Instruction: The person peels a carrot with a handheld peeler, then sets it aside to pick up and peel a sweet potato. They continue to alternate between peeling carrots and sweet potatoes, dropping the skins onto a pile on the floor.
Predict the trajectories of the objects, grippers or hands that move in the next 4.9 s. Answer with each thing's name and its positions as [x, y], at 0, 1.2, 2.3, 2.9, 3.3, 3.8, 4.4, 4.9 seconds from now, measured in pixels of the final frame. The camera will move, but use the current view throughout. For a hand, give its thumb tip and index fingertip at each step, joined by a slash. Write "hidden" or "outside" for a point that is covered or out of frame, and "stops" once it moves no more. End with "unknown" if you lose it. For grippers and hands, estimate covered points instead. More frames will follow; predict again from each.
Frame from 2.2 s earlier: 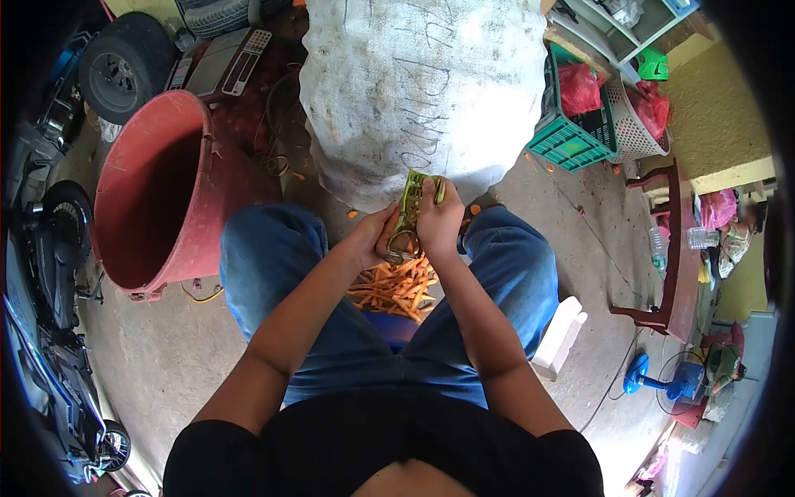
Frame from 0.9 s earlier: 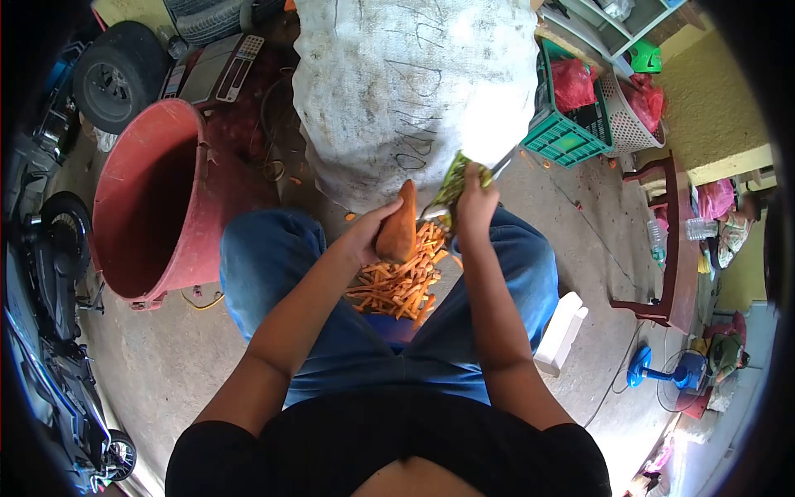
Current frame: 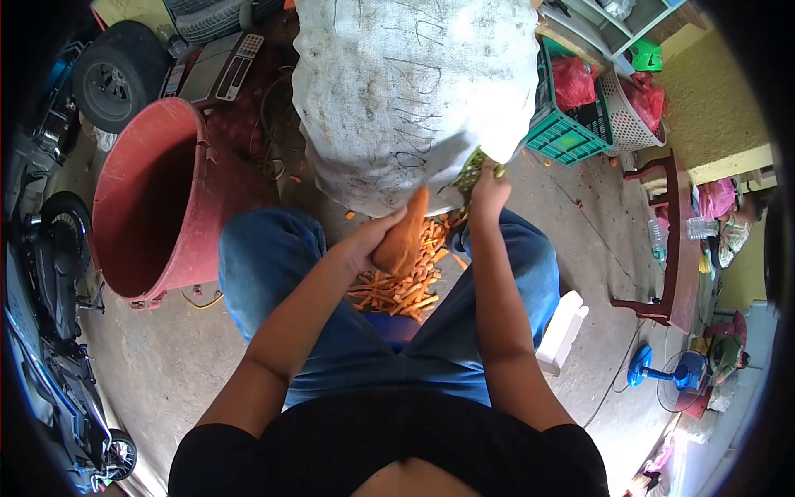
large tapered carrot: [402, 237] [392, 224] [407, 245] [376, 211] [385, 217] [396, 223] [393, 236] [401, 240]
green peeler with grater: [468, 178] [443, 183] [460, 172] [449, 183] [415, 199] [435, 189] [404, 207] [489, 170]
small green-handled knife: [502, 168] [489, 164] [493, 163] [491, 167] [464, 175] [483, 167] [441, 175] [522, 164]
left hand: [402, 208]/[416, 226] [389, 195]/[407, 208] [404, 220]/[416, 236] [367, 192]/[393, 195] [381, 195]/[404, 199] [388, 202]/[405, 210] [386, 199]/[408, 206] [396, 215]/[417, 233]
right hand: [488, 158]/[482, 168] [466, 163]/[456, 170] [483, 155]/[478, 164] [469, 163]/[462, 167] [436, 173]/[428, 177] [457, 166]/[448, 168] [415, 180]/[422, 179] [509, 153]/[506, 162]

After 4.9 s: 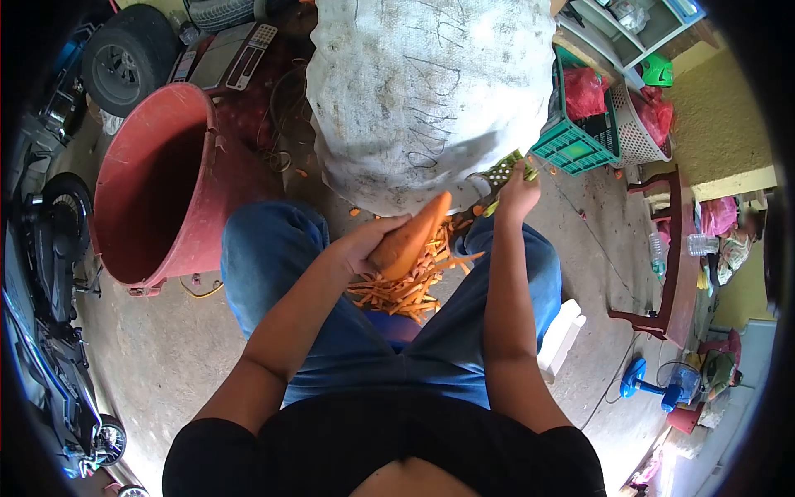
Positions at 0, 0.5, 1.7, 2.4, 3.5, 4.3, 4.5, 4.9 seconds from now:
large tapered carrot: [410, 240] [402, 240] [401, 237] [391, 228] [394, 216] [413, 251] [405, 231] [387, 212]
green peeler with grater: [499, 175] [415, 207] [416, 202] [406, 209] [433, 194] [474, 173] [492, 173] [449, 187]
small green-handled knife: [533, 171] [448, 187] [447, 182] [440, 193] [479, 171] [505, 162] [536, 163] [490, 167]
left hand: [406, 215]/[426, 234] [400, 200]/[422, 206] [403, 198]/[423, 207] [396, 195]/[417, 204] [391, 192]/[414, 202] [411, 220]/[426, 241] [404, 207]/[421, 220] [378, 189]/[402, 198]
right hand: [521, 160]/[516, 168] [431, 180]/[437, 179] [433, 174]/[438, 175] [423, 182]/[429, 181] [451, 171]/[450, 174] [494, 154]/[495, 160] [514, 157]/[508, 162] [467, 166]/[465, 168]

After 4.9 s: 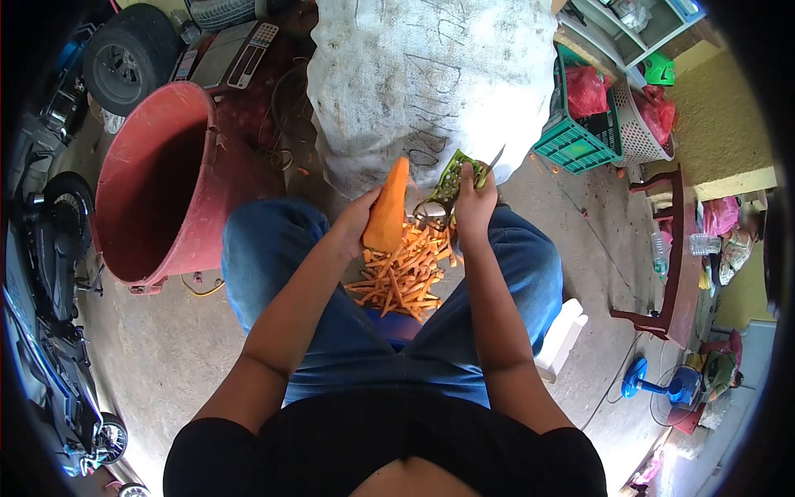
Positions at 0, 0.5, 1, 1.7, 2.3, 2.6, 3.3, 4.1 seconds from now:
large tapered carrot: [388, 210] [395, 201] [418, 225] [411, 208] [397, 193] [399, 195] [404, 209] [260, 192]
green peeler with grater: [450, 185] [434, 217] [439, 250] [431, 236] [423, 239] [425, 239] [432, 248] [425, 269]
small green-handled knife: [491, 165] [438, 190] [441, 185] [446, 180] [419, 200] [422, 198] [430, 203] hidden
left hand: [379, 187]/[403, 196] [403, 199]/[402, 191] [423, 251]/[430, 230] [398, 230]/[398, 200] [398, 218]/[391, 188] [394, 217]/[391, 189] [398, 236]/[402, 210] [249, 206]/[246, 176]
right hand: [468, 164]/[466, 166] [433, 195]/[442, 190] [429, 212]/[433, 209] [427, 190]/[423, 188] [422, 209]/[430, 205] [425, 208]/[431, 205] [430, 210]/[432, 206] [416, 251]/[423, 247]

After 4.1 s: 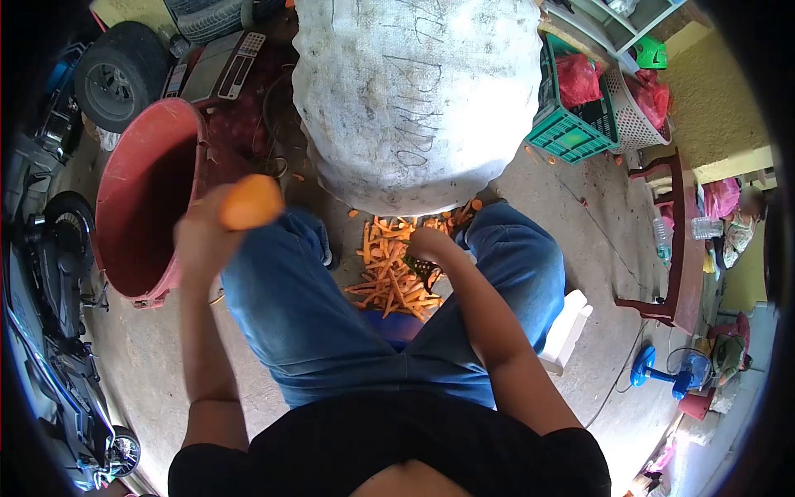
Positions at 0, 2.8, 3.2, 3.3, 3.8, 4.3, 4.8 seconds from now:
blunt-tipped carrot: hidden hidden hidden outside [400, 214] [396, 219] [399, 222]
green peeler with grater: [422, 268] hidden [458, 228] [457, 229] [469, 185] [436, 193] [427, 196]
small green-handled knife: hidden hidden [447, 195] [445, 193] [518, 162] [482, 170] [472, 168]

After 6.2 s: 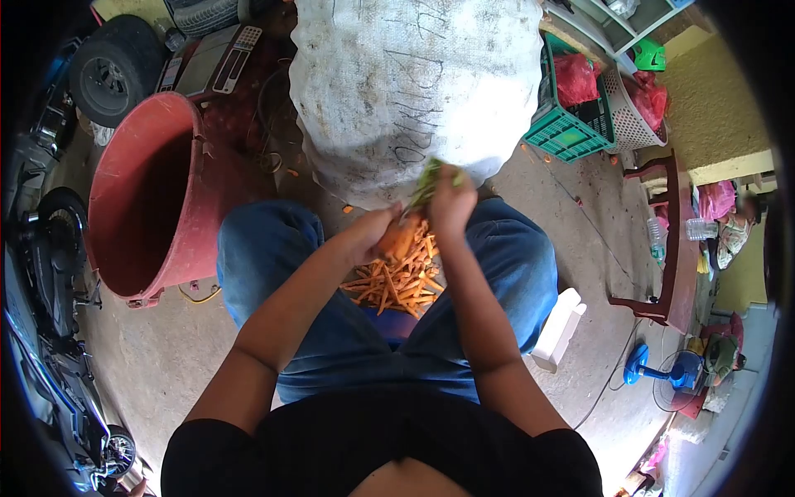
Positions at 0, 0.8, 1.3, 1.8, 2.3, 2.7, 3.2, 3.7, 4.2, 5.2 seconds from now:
blunt-tipped carrot: [400, 236] [411, 251] [393, 238] [400, 226] [415, 251] [389, 219] [394, 229] [412, 253] [394, 236] [409, 252]
green peeler with grater: [426, 188] [457, 183] [405, 205] [450, 183] [486, 175] [448, 180] [410, 199] [489, 175] [404, 205] [471, 170]
small green-handled knife: [458, 179] [487, 177] [439, 187] [495, 168] [518, 171] [489, 168] [457, 177] [521, 174] [437, 190] [502, 167]
left hand: [398, 205]/[417, 223] [407, 215]/[422, 238] [393, 197]/[414, 209] [400, 202]/[419, 221] [415, 221]/[436, 245] [391, 198]/[397, 203] [391, 195]/[413, 200] [410, 218]/[425, 240] [387, 195]/[409, 206] [402, 217]/[419, 239]
right hand: [454, 165]/[453, 172] [476, 169]/[472, 178] [428, 176]/[428, 179] [471, 167]/[463, 178] [505, 161]/[499, 171] [471, 162]/[464, 167] [437, 173]/[432, 176] [509, 161]/[501, 168] [426, 177]/[426, 181] [488, 158]/[483, 165]

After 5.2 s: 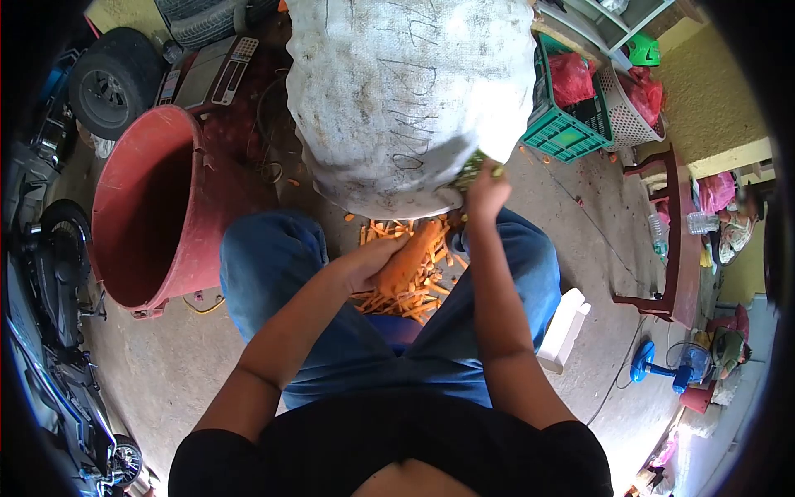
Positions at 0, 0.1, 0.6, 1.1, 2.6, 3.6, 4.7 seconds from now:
blunt-tipped carrot: [409, 258] [402, 247] [395, 244] [402, 239] [396, 241] [395, 230] [396, 242]
green peeler with grater: [468, 174] [480, 174] [401, 213] [473, 172] [409, 207] [468, 174] [404, 211]
small green-handled knife: [499, 170] [521, 162] [435, 194] [512, 160] [447, 180] [509, 164] [436, 190]
left hand: [401, 223]/[419, 245] [399, 219]/[417, 241] [387, 205]/[408, 212] [401, 215]/[422, 229] [399, 214]/[416, 227] [387, 210]/[406, 224] [387, 209]/[408, 218]
right hand: [485, 161]/[480, 169] [497, 160]/[489, 168] [422, 182]/[421, 186] [489, 158]/[483, 166] [440, 175]/[438, 184] [490, 163]/[481, 172] [427, 179]/[426, 187]

